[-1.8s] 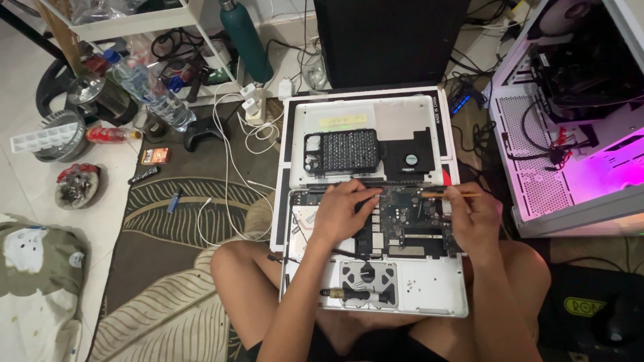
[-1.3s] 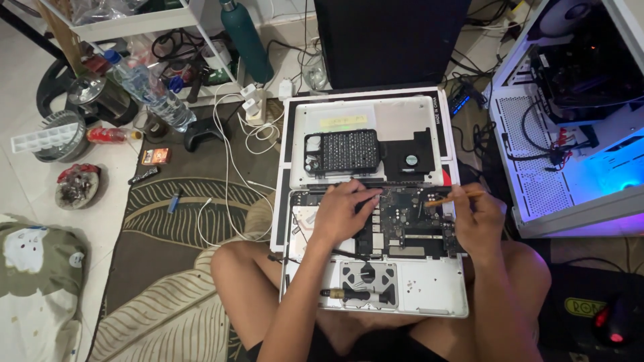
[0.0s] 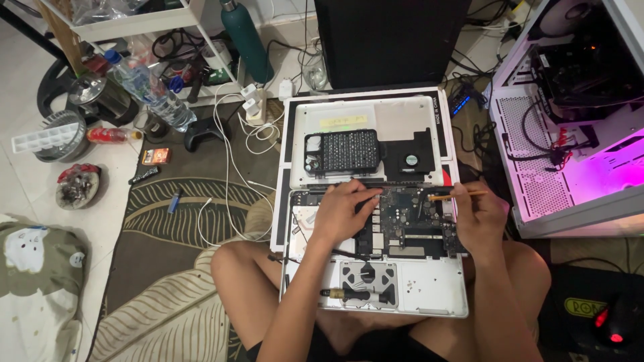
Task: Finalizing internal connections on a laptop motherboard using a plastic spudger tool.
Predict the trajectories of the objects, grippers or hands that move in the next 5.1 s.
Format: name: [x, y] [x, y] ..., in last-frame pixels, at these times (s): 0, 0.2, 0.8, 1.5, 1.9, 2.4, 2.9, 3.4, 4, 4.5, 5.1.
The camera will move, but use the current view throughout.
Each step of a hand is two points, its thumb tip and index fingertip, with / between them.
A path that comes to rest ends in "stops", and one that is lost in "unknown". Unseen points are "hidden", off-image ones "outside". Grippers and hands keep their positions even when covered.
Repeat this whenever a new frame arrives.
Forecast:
small orange-handled brush: [455, 196] [456, 198] [456, 194] [452, 196] [447, 194] [440, 199] [431, 201] [428, 205] [425, 209] [424, 205] [421, 205]
right hand: [458, 186]/[453, 197] [457, 187]/[454, 200] [462, 184]/[454, 196] [455, 187]/[449, 198] [448, 190]/[443, 197] [442, 192]/[434, 203] [430, 196]/[424, 204] [431, 198]/[427, 208] [428, 201]/[423, 208] [426, 201]/[421, 208] [424, 203]/[420, 214]

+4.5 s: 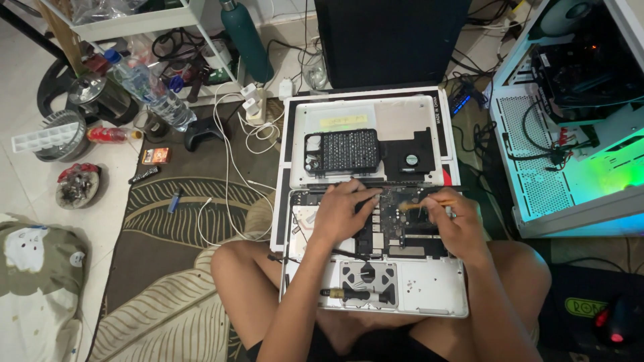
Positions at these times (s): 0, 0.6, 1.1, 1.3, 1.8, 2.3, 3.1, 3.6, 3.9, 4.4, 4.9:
small orange-handled brush: [425, 204] [421, 205] [415, 202] [413, 212] [413, 212] [415, 212] [417, 211] [416, 207] [417, 211] [418, 208] [419, 202]
right hand: [427, 201]/[422, 208] [425, 202]/[420, 213] [414, 206]/[410, 207] [415, 210]/[412, 219] [413, 211]/[412, 220] [417, 207]/[414, 221] [419, 207]/[417, 218] [419, 205]/[413, 213] [421, 206]/[415, 216] [419, 205]/[415, 216] [421, 202]/[416, 209]

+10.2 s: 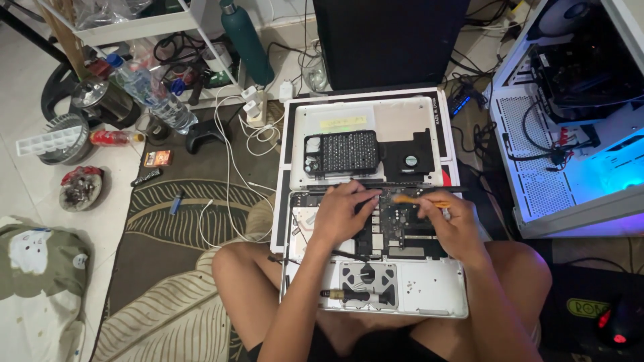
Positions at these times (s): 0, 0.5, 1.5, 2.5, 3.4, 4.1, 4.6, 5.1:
small orange-handled brush: [420, 201] [421, 201] [421, 205] [415, 211] [406, 215] [413, 225] [414, 226] [414, 216]
right hand: [424, 202]/[417, 211] [423, 201]/[417, 208] [423, 202]/[421, 215] [417, 206]/[413, 218] [409, 216]/[409, 229] [411, 216]/[418, 238] [412, 218]/[417, 238] [415, 210]/[420, 232]

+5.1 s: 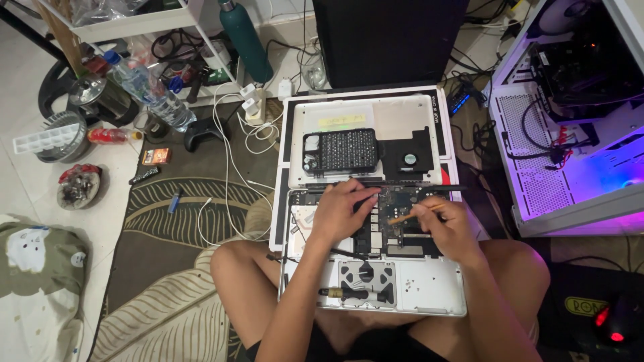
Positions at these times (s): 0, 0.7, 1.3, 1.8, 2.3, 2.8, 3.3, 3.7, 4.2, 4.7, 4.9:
small orange-handled brush: [414, 214] [420, 214] [422, 208] [424, 210] [429, 208] [441, 203] [455, 209] [473, 214] [488, 223] [502, 204] [475, 202]
right hand: [415, 209]/[420, 230] [424, 204]/[426, 226] [424, 203]/[422, 218] [425, 205]/[425, 219] [431, 199]/[428, 215] [445, 192]/[442, 206] [459, 196]/[456, 216] [471, 199]/[472, 221] [483, 207]/[492, 229] [508, 187]/[504, 205] [485, 194]/[478, 203]

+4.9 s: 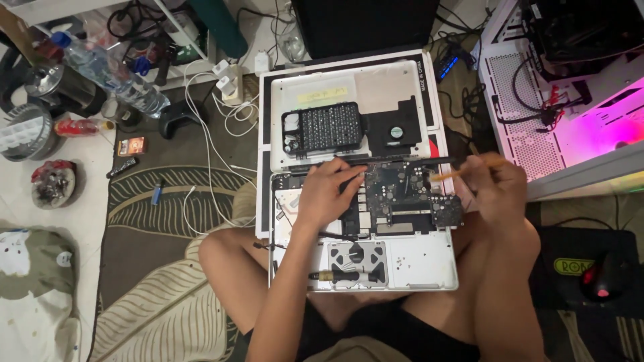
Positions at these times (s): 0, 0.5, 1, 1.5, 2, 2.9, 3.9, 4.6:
small orange-handled brush: [464, 171] [441, 185] [442, 166] [455, 157] [471, 157] [488, 158] [452, 182] [439, 175]
right hand: [474, 162]/[467, 172] [439, 172]/[434, 191] [445, 161]/[438, 169] [456, 155]/[449, 156] [478, 159]/[468, 159] [499, 156]/[490, 157] [456, 167]/[453, 187] [449, 166]/[441, 181]

